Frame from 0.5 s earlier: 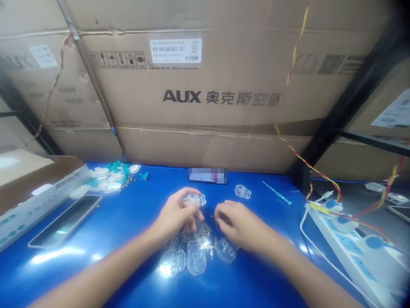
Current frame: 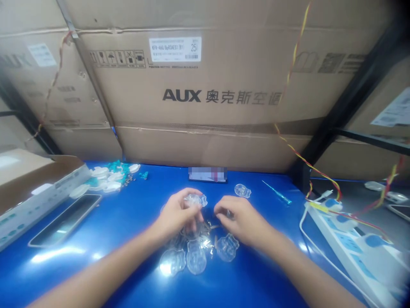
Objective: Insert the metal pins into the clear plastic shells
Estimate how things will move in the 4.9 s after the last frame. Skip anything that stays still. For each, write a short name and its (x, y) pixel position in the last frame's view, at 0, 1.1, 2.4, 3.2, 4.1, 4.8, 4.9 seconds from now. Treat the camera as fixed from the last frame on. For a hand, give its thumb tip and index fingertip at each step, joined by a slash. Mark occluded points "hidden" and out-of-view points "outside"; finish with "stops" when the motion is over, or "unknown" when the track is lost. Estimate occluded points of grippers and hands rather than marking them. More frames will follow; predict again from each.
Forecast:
clear plastic shell: (196, 201) (205, 215) (203, 206) (207, 210) (198, 199) stops
left hand: (204, 204)/(204, 196) (211, 225)/(216, 213) (209, 212)/(210, 199) (208, 211)/(213, 210) (200, 197)/(200, 202) stops
right hand: (221, 214)/(216, 219) (214, 212)/(208, 214) (211, 218)/(199, 210) (212, 210)/(208, 212) (239, 230)/(232, 232) (231, 221)/(234, 228) (231, 219)/(234, 226)

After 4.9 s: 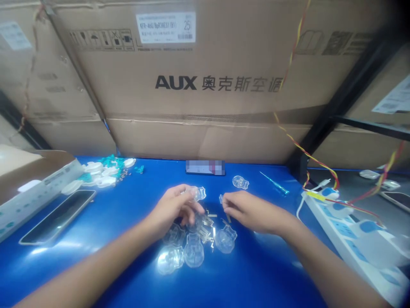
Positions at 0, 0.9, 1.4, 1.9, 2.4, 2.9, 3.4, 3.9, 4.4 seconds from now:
clear plastic shell: (197, 193) (200, 200) (206, 205) (206, 207) (205, 207) (204, 205) (203, 210) (197, 199) (197, 199)
left hand: (198, 190)/(198, 195) (204, 197)/(203, 200) (208, 206)/(209, 206) (208, 208)/(211, 209) (206, 208)/(210, 208) (205, 204)/(208, 203) (203, 208)/(208, 207) (199, 196)/(197, 199) (198, 197)/(197, 200)
right hand: (229, 210)/(232, 217) (220, 204)/(225, 208) (215, 204)/(222, 210) (213, 205)/(220, 210) (212, 203)/(215, 210) (217, 204)/(212, 198) (216, 210)/(212, 213) (223, 195)/(221, 197) (225, 217)/(226, 221)

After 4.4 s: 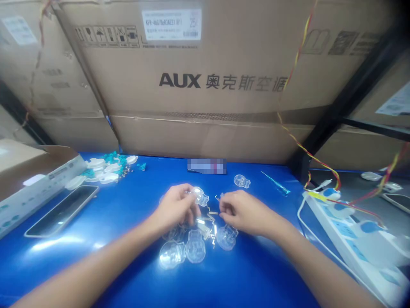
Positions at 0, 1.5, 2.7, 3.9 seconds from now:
clear plastic shell: (199, 197) (207, 201) (211, 195) (236, 183)
left hand: (200, 195)/(199, 198) (208, 201)/(209, 200) (207, 199)/(207, 190) (203, 199)/(204, 193)
right hand: (227, 215)/(227, 219) (211, 199)/(214, 203) (217, 190)/(220, 201) (235, 187)/(235, 187)

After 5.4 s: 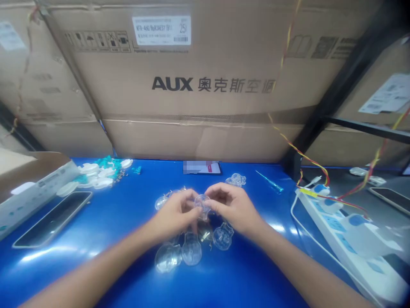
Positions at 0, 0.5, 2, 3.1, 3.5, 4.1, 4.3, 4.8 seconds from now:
clear plastic shell: (202, 204) (184, 188) (199, 202) (193, 197) (197, 198) stops
left hand: (207, 207)/(204, 207) (192, 186)/(190, 188) (204, 201)/(204, 204) (202, 195)/(200, 196) (203, 200)/(203, 195) (204, 203)/(203, 198) stops
right hand: (204, 203)/(205, 198) (223, 201)/(222, 203) (211, 198)/(208, 200) (210, 194)/(212, 198) (209, 197)/(210, 200) stops

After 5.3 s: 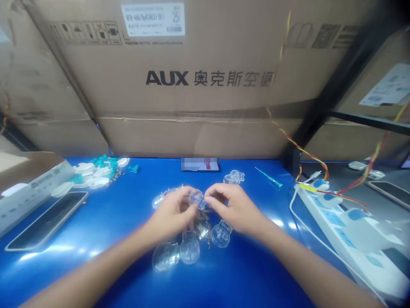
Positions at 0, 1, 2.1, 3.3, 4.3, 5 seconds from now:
clear plastic shell: (197, 200) (197, 200) (188, 187) (196, 196) (195, 202) (195, 203)
left hand: (201, 204)/(203, 198) (198, 208)/(204, 196) (193, 191)/(193, 187) (203, 205)/(200, 195) (206, 210)/(204, 204) (208, 211)/(209, 211)
right hand: (208, 198)/(207, 204) (209, 200)/(206, 208) (219, 193)/(218, 195) (211, 195)/(209, 195) (209, 203)/(198, 203) (210, 211)/(198, 207)

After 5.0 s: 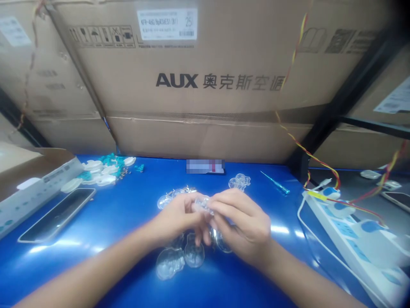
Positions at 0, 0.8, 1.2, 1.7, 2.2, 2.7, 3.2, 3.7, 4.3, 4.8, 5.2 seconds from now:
clear plastic shell: (202, 205) (201, 205) (200, 200) (198, 192) (187, 182) (193, 190) (200, 198) (204, 206) stops
left hand: (215, 215)/(216, 214) (215, 214)/(213, 212) (212, 207)/(212, 202) (207, 200)/(203, 193) (193, 184)/(193, 184) (201, 192)/(199, 190) (208, 204)/(209, 199) (213, 212)/(212, 209) (213, 211)/(212, 208) (214, 210)/(213, 210) (211, 215)/(214, 210)
right hand: (217, 214)/(206, 209) (215, 214)/(203, 209) (214, 209)/(201, 208) (228, 188)/(220, 187) (210, 212)/(210, 212) (217, 202)/(217, 202) (217, 195)/(214, 192) (213, 202)/(213, 204) (212, 203)/(207, 203) (214, 207)/(207, 209) (212, 207)/(203, 211)

